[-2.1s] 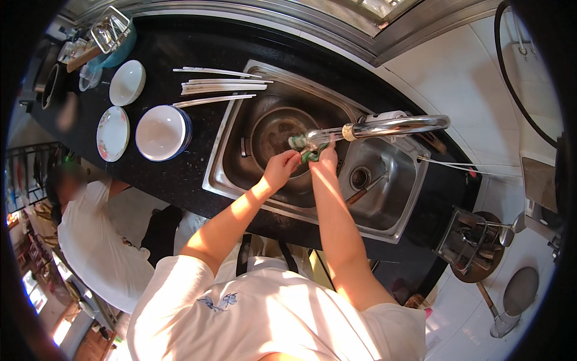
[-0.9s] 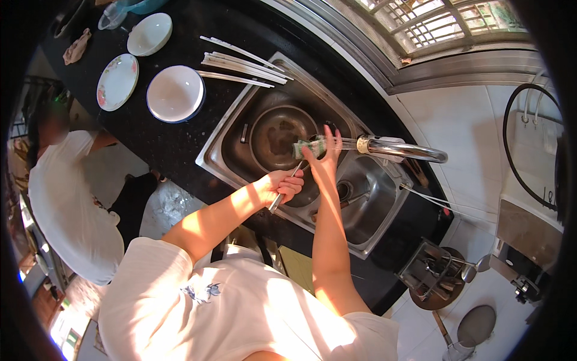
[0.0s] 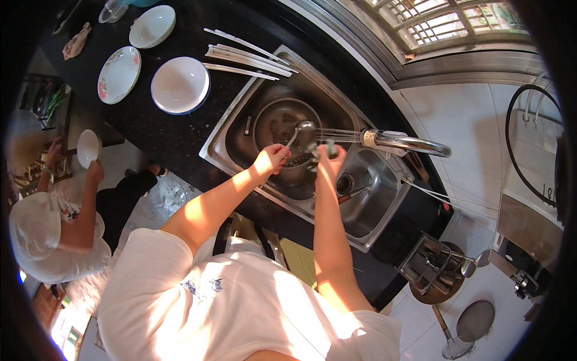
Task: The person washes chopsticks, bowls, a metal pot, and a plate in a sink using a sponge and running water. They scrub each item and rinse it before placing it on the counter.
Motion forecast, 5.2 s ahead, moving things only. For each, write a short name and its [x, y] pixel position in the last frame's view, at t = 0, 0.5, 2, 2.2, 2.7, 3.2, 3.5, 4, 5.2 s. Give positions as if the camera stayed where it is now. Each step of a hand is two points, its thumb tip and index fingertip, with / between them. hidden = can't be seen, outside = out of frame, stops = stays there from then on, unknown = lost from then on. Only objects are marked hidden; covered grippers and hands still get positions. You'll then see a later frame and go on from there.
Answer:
green dishcloth: [322, 153] [295, 155] [325, 151] [312, 158] [308, 162] [316, 162] [316, 171] [315, 186] [322, 171]
small metal ladle: [291, 142] [298, 142] [314, 156] [302, 171] [306, 177] [316, 164] [313, 162] [314, 159] [330, 145]
left hand: [287, 148]/[289, 156] [291, 135]/[294, 152] [302, 162]/[300, 172] [303, 168]/[301, 178] [305, 173]/[304, 181] [315, 159]/[314, 158] [314, 154]/[313, 154] [312, 128]/[317, 137] [325, 155]/[330, 158]
right hand: [322, 146]/[331, 144] [296, 157]/[298, 145] [344, 136]/[326, 130] [332, 145]/[318, 139] [315, 151]/[312, 149] [315, 167]/[318, 165] [314, 179]/[317, 175] [314, 176]/[312, 177] [317, 165]/[320, 161]

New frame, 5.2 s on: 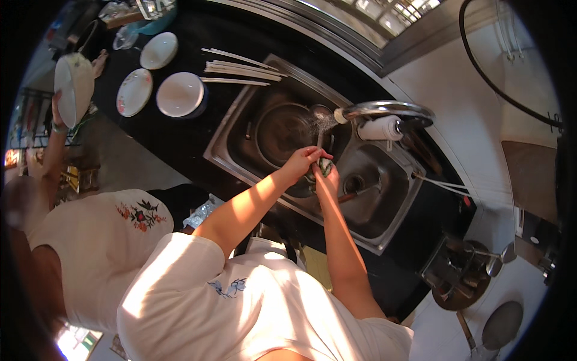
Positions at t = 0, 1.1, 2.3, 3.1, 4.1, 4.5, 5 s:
green dishcloth: [322, 168] [306, 144] [289, 161] [306, 150] [336, 126] [328, 131] [313, 160]
small metal ladle: [320, 137] [144, 7] outside stops
bunch of white chopsticks: [243, 69] [243, 69] [245, 71] [266, 88] [281, 151] [280, 143] [311, 123]
left hand: [322, 150]/[328, 154] [161, 8]/[164, 13] [230, 71]/[237, 62] [260, 96]/[257, 96] [283, 156]/[282, 160] [291, 138]/[289, 142] [323, 128]/[320, 130]
right hand: [316, 161]/[319, 158] [311, 136]/[317, 133] [293, 153]/[299, 154] [309, 149]/[317, 143] [348, 114]/[336, 116] [346, 127]/[334, 121] [332, 154]/[326, 149]

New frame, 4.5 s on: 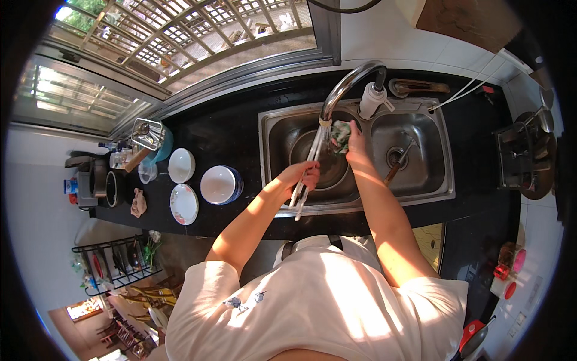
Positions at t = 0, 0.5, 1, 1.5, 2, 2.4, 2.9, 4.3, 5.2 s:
green dishcloth: [340, 135] [342, 164] [333, 162] [325, 140] [313, 147] [328, 157] [326, 152] [323, 161] [326, 156]
bunch of white chopsticks: [309, 170] [320, 140] [336, 157] [325, 160] [331, 169] [328, 163] [337, 162] [336, 151] [320, 135]
left hand: [314, 161]/[314, 165] [331, 136]/[330, 140] [340, 166]/[338, 166] [331, 168]/[329, 167] [335, 172]/[332, 174] [331, 171]/[329, 171] [340, 171]/[341, 167] [335, 180]/[333, 179] [321, 119]/[327, 132]
right hand: [349, 122]/[338, 125] [352, 149]/[346, 150] [336, 144]/[342, 134] [343, 135]/[350, 126] [335, 137]/[337, 124] [340, 138]/[343, 128] [327, 149]/[338, 137] [328, 157]/[327, 158] [327, 164]/[332, 152]

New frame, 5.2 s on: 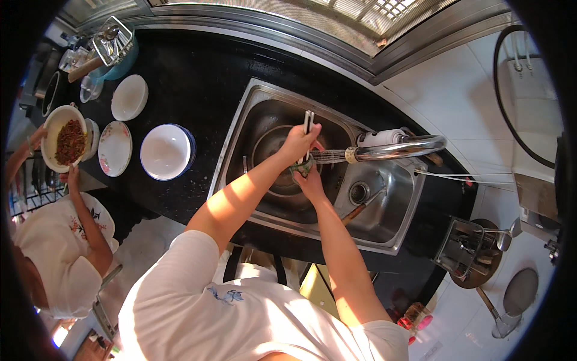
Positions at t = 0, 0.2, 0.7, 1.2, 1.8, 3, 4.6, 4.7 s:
green dishcloth: [302, 166] [291, 163] [280, 170] stops
bunch of white chopsticks: [307, 141] [290, 141] [306, 151] [306, 164] [303, 158] [317, 163] [138, 65] [129, 61]
left hand: [320, 128]/[317, 143] [302, 122]/[299, 136] [315, 146]/[308, 152] [308, 147]/[308, 132] [315, 155]/[316, 139] [311, 183]/[323, 186] [155, 72]/[158, 77] [145, 60]/[147, 66]
right hand: [295, 172]/[304, 159] [286, 174]/[298, 163] [325, 157]/[318, 148] [319, 159]/[307, 148] [326, 159]/[311, 148] [339, 126]/[333, 131] [329, 136]/[326, 137] [327, 140]/[325, 140]

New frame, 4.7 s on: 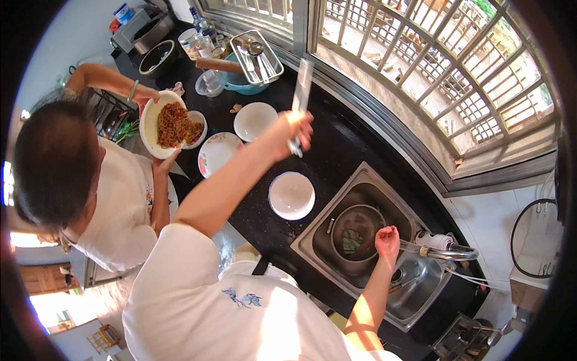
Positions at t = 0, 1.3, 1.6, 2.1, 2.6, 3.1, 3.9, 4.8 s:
green dishcloth: [351, 240] [349, 233] [361, 229] [345, 251] [346, 217] [344, 238] [369, 246] [373, 240]
bunch of white chopsticks: [300, 108] [238, 53] stops
two-handled metal pot: [357, 233] [358, 231] [352, 235] [353, 238] [359, 235] [362, 240] stops
left hand: [311, 115]/[309, 120] [352, 227]/[360, 213] [333, 222]/[337, 207] [334, 219]/[339, 206] [339, 225]/[338, 210] [345, 224]/[344, 213] [338, 230]/[347, 213] [340, 229]/[346, 212]
right hand: [396, 227]/[395, 227] [338, 243]/[346, 235] [362, 236]/[366, 232] [342, 256]/[345, 251] [343, 220]/[344, 216] [339, 240]/[341, 235] [365, 250]/[370, 245] [374, 248]/[378, 241]

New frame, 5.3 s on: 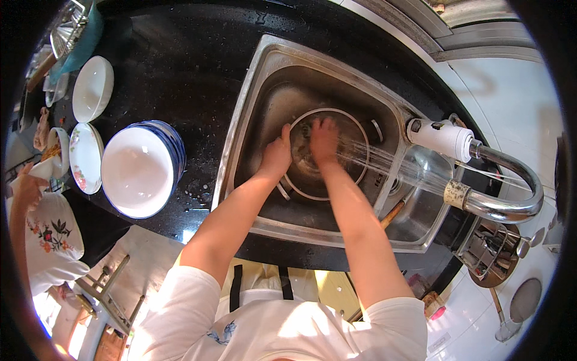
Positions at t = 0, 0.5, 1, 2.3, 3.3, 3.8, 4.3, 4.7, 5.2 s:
green dishcloth: [313, 132] [300, 145] [344, 184] [311, 131] [345, 163] [370, 156] [383, 177] [366, 137] [397, 152]
two-handled metal pot: [325, 153] [325, 154] [328, 153] [332, 151] [304, 177] [319, 180] [345, 184] [357, 192] [352, 188]
left hand: [285, 146]/[285, 126] [289, 142]/[285, 123] [288, 144]/[291, 121] [290, 147]/[291, 122] [266, 177]/[255, 165] [359, 224]/[343, 211] [361, 149]/[348, 154] [363, 174]/[348, 173] [332, 161]/[331, 169]
right hand: [318, 128]/[320, 125] [285, 154]/[291, 146] [353, 183]/[351, 177] [313, 132]/[314, 123] [338, 176]/[347, 178] [370, 165]/[373, 169] [358, 198]/[370, 175] [388, 116]/[377, 113] [422, 138]/[399, 125]

